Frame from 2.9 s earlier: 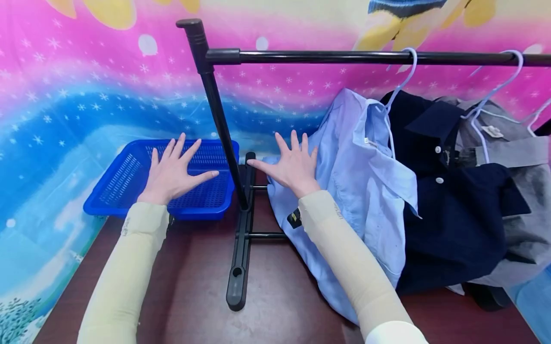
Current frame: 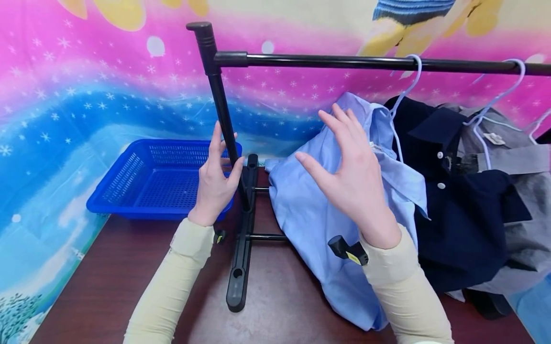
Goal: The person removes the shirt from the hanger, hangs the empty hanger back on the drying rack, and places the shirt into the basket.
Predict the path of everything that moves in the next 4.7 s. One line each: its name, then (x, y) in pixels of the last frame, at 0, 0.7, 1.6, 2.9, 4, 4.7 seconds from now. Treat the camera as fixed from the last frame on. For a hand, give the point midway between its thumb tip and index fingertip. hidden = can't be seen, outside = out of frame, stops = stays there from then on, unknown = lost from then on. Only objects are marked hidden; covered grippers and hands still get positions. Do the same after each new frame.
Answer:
light blue collared shirt: (336, 215) (336, 215) (336, 215) (345, 201) (345, 198) (348, 192)
light blue wire hanger: (393, 121) (393, 121) (393, 121) (394, 124) (397, 116) (408, 109)
right hand: (313, 134) (363, 108) (403, 112) (399, 115) (404, 104) (418, 97)

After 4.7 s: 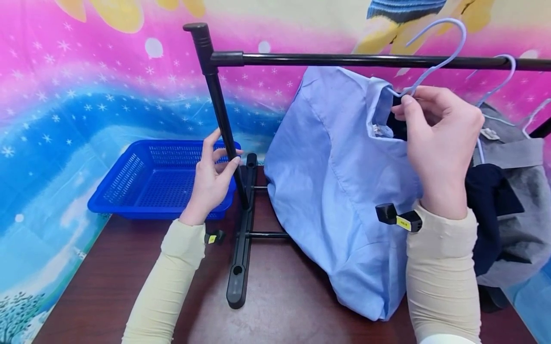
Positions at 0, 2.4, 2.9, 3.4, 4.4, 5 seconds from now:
light blue collared shirt: (342, 186) hidden hidden (340, 187) (310, 228) (302, 237)
light blue wire hanger: (401, 105) hidden hidden (457, 151) (358, 178) (342, 184)
left hand: (234, 143) (234, 144) (233, 144) (232, 148) (220, 156) (199, 155)

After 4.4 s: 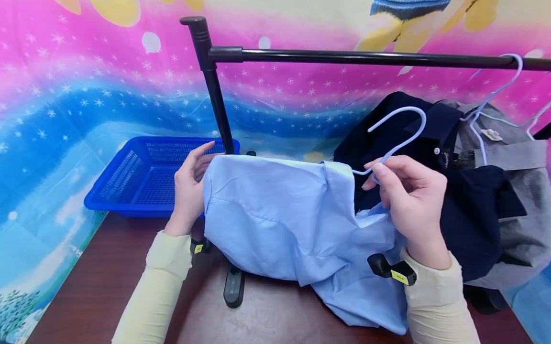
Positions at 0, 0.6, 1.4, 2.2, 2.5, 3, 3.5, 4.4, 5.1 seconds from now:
light blue collared shirt: (310, 229) (301, 238) (296, 242) (292, 247) (291, 248) (291, 249) (291, 250) (288, 250) (293, 245)
light blue wire hanger: (360, 180) (342, 185) (322, 192) (311, 199) (308, 200) (304, 202) (303, 202) (293, 197) (278, 185)
left hand: (219, 154) (197, 153) (232, 175) (254, 201) (258, 202) (261, 206) (261, 206) (266, 203) (252, 190)
right hand: (380, 167) (360, 176) (336, 185) (322, 192) (320, 192) (315, 195) (311, 195) (303, 194) (325, 193)

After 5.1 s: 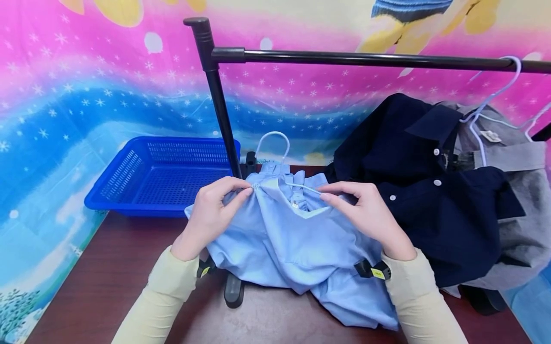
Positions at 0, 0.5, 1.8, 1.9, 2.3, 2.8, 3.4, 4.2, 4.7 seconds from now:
light blue collared shirt: (294, 245) (297, 241) (292, 246) (291, 246) (289, 242) (283, 241) stops
light blue wire hanger: (280, 185) (275, 176) (271, 186) (271, 187) (257, 179) (243, 173) stops
left hand: (253, 190) (245, 183) (267, 185) (266, 185) (253, 179) (241, 174) stops
right hand: (326, 194) (343, 192) (320, 193) (321, 193) (332, 197) (337, 202) (339, 197) (340, 199) (341, 201)

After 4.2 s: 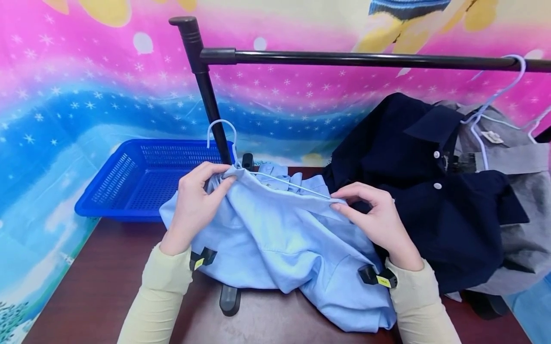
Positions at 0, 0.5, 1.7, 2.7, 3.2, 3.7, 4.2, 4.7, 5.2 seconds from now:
light blue wire hanger: (237, 174) (235, 175) (233, 176) (236, 178) (239, 179) (238, 179) (237, 178) (239, 177) (247, 184)
left hand: (235, 174) (232, 177) (230, 176) (234, 179) (240, 181) (238, 181) (236, 180) (236, 179) (244, 186)
right hand: (338, 204) (338, 206) (347, 216) (352, 211) (356, 201) (355, 199) (349, 208) (344, 209) (362, 191)

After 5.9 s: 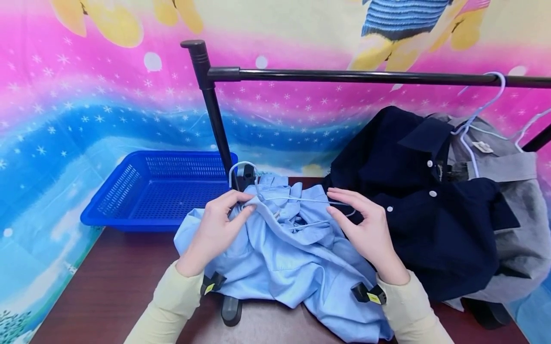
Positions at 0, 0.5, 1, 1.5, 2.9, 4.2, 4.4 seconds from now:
light blue wire hanger: (260, 202) (267, 206) (270, 208) (277, 211) (286, 216) (322, 207) (323, 208)
left hand: (257, 204) (265, 208) (268, 210) (271, 214) (276, 220) (260, 216) (261, 217)
right hand: (332, 203) (317, 206) (307, 206) (294, 212) (293, 214) (328, 197) (326, 198)

